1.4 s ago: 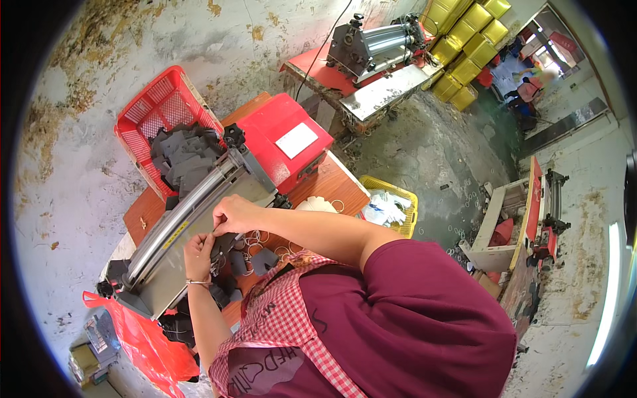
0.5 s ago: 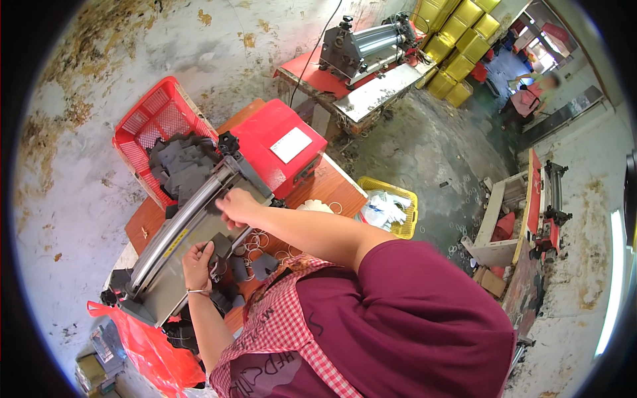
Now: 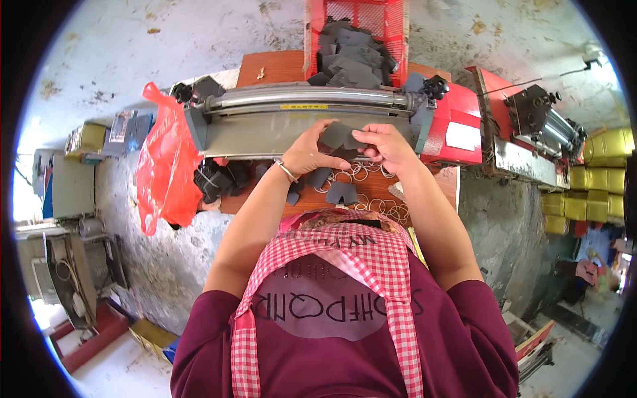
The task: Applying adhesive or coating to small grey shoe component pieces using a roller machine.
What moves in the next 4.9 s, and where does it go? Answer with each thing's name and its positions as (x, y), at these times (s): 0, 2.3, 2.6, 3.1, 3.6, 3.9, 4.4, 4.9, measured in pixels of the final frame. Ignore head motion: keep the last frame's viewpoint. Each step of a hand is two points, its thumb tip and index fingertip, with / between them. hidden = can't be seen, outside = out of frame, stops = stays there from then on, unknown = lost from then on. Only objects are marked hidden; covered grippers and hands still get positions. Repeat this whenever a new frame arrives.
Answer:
stack of grey shoe pieces: (338, 139) (322, 207) (329, 201) stops
left hand: (343, 159)/(339, 123) (324, 214)/(326, 199) (330, 204)/(329, 199) (333, 199)/(334, 198) stops
right hand: (356, 133)/(359, 138) (343, 198)/(353, 204) (398, 170)/(399, 182) (398, 165)/(400, 168) (400, 166)/(403, 170) stops

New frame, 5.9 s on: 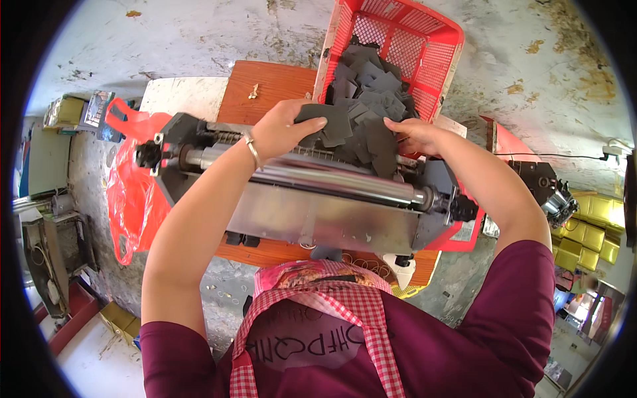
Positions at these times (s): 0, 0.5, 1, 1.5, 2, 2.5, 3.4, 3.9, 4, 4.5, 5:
stack of grey shoe pieces: (323, 123) (359, 73) (340, 93) (295, 137) (335, 245) (339, 211) (314, 287) (335, 282) (326, 283) (328, 280) (322, 281)
black adjustment knob: (403, 261) (403, 261) (403, 261) (403, 261) (403, 261) (403, 261) (403, 261) (403, 261) (403, 261) (400, 252) (396, 248)
grey shoe piece: hidden hidden hidden hidden (351, 231) (360, 231) (382, 231) (388, 150) (388, 150) hidden hidden
left hand: (324, 121)/(323, 119) (363, 74)/(359, 74) (336, 90)/(333, 88) (293, 131)/(294, 123) (336, 238)/(336, 237) (335, 209)/(334, 218) (310, 294)/(316, 274) (328, 285)/(340, 264) (322, 284)/(333, 266) (324, 278)/(326, 270) (318, 279)/(320, 271)
right hand: (388, 122)/(393, 133) (381, 94)/(385, 64) (340, 141)/(335, 128) (409, 100)/(412, 89) (369, 226)/(371, 236) (381, 180)/(382, 177) (402, 237)/(397, 244) (399, 145)/(414, 127) (402, 175)/(417, 164) (393, 237)/(393, 235) (390, 237)/(393, 238)

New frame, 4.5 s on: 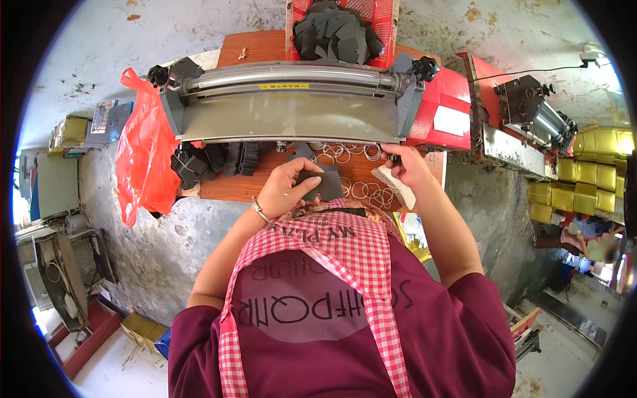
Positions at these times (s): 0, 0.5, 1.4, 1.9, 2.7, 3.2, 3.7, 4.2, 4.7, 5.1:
stack of grey shoe pieces: (321, 185) (316, 190) (324, 163) (316, 136) (330, 183) (322, 142) (322, 145) (320, 136) stops
grey shoe piece: hidden hidden hidden hidden hidden hidden hidden (324, 119) (332, 106) (338, 98)
left hand: (316, 181)/(318, 175) (311, 186)/(313, 180) (318, 155)/(316, 154) (309, 133)/(310, 124) (324, 189)/(327, 171) (316, 127)/(310, 127) (319, 129)/(311, 126) (314, 123)/(311, 120) stops
right hand: (385, 146)/(386, 149) (383, 152)/(387, 153) (347, 151)/(358, 155) (341, 120)/(342, 127) (343, 173)/(343, 163) (337, 128)/(340, 120) (342, 111)/(344, 115) (336, 116)/(341, 121) (344, 105)/(345, 113) (350, 100)/(351, 106)

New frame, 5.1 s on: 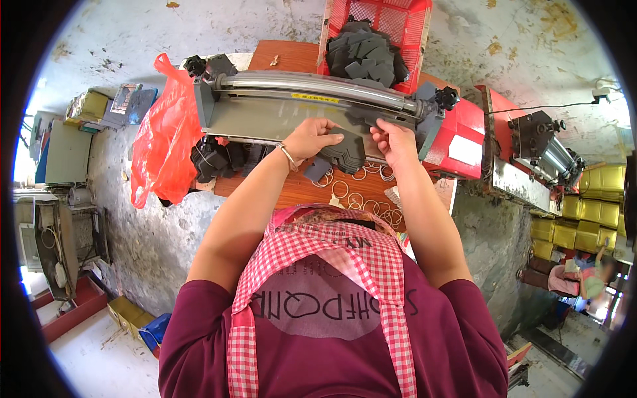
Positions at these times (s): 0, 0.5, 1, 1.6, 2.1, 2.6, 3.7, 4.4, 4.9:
right hand: (373, 120)/(373, 125) (369, 116)/(368, 129) (374, 117)/(372, 125) (374, 117)/(372, 127) (367, 122)/(368, 130) (362, 129)/(365, 137) (380, 116)/(376, 124) (352, 139)/(356, 136) (376, 122)/(376, 127)

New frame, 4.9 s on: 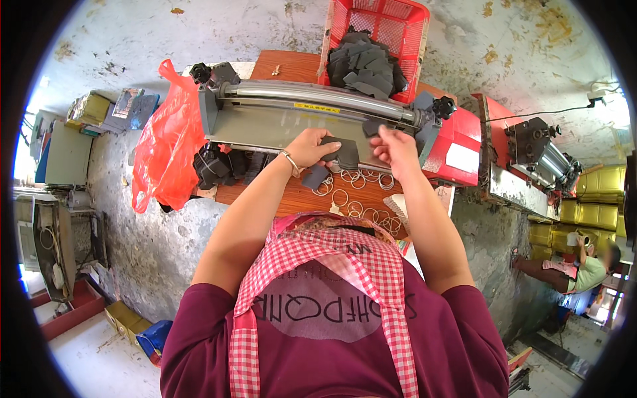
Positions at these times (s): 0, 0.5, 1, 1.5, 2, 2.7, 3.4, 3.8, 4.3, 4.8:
bundle of grey shoe pieces: (257, 163) (257, 163) (257, 163) (257, 163) (257, 163) (257, 163) (257, 163) (269, 164) (289, 196) (305, 220)
grey shoe piece: (315, 177) (315, 177) (315, 177) (315, 177) (319, 174) (340, 170) (297, 186) hidden hidden hidden
rubber band: hidden hidden hidden hidden hidden hidden hidden hidden (302, 192) (321, 224)
left hand: (340, 145)/(339, 145) (340, 145)/(337, 147) (339, 146)/(338, 148) (339, 145)/(338, 149) (313, 188)/(311, 173) (285, 180)/(277, 170) (283, 183)/(283, 186) (274, 179)/(256, 159) (296, 213)/(283, 190) (312, 243)/(333, 188)
right hand: (376, 131)/(375, 137) (373, 132)/(369, 137) (378, 132)/(376, 132) (382, 126)/(379, 133) (387, 132)/(376, 137) (354, 167)/(352, 176) (311, 184)/(313, 190) (378, 124)/(367, 131) (306, 206)/(308, 180) (335, 235)/(330, 215)

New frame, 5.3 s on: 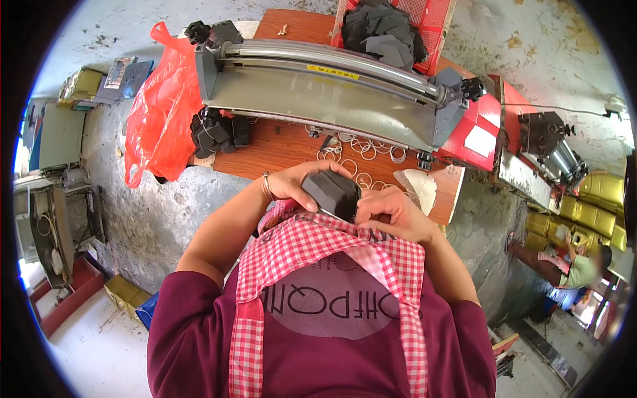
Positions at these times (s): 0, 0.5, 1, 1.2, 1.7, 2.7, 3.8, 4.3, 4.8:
bundle of grey shoe pieces: (331, 194) (346, 175) (348, 175) (349, 168) (365, 134) (358, 130) (346, 129) (350, 131) (355, 126)
left hand: (315, 209)/(350, 176) (343, 176)/(349, 160) (347, 190)/(352, 166) (345, 179)/(351, 155) (365, 115)/(361, 113) (352, 115)/(350, 115) (349, 108)/(350, 110) (351, 113)/(350, 110) (355, 111)/(352, 105)
right hand: (362, 220)/(367, 220) (383, 189)/(390, 176) (359, 180)/(362, 168) (357, 178)/(360, 163) (378, 121)/(381, 114) (380, 111)/(383, 122) (402, 157)/(411, 157) (389, 102)/(386, 111) (381, 106)/(380, 115)

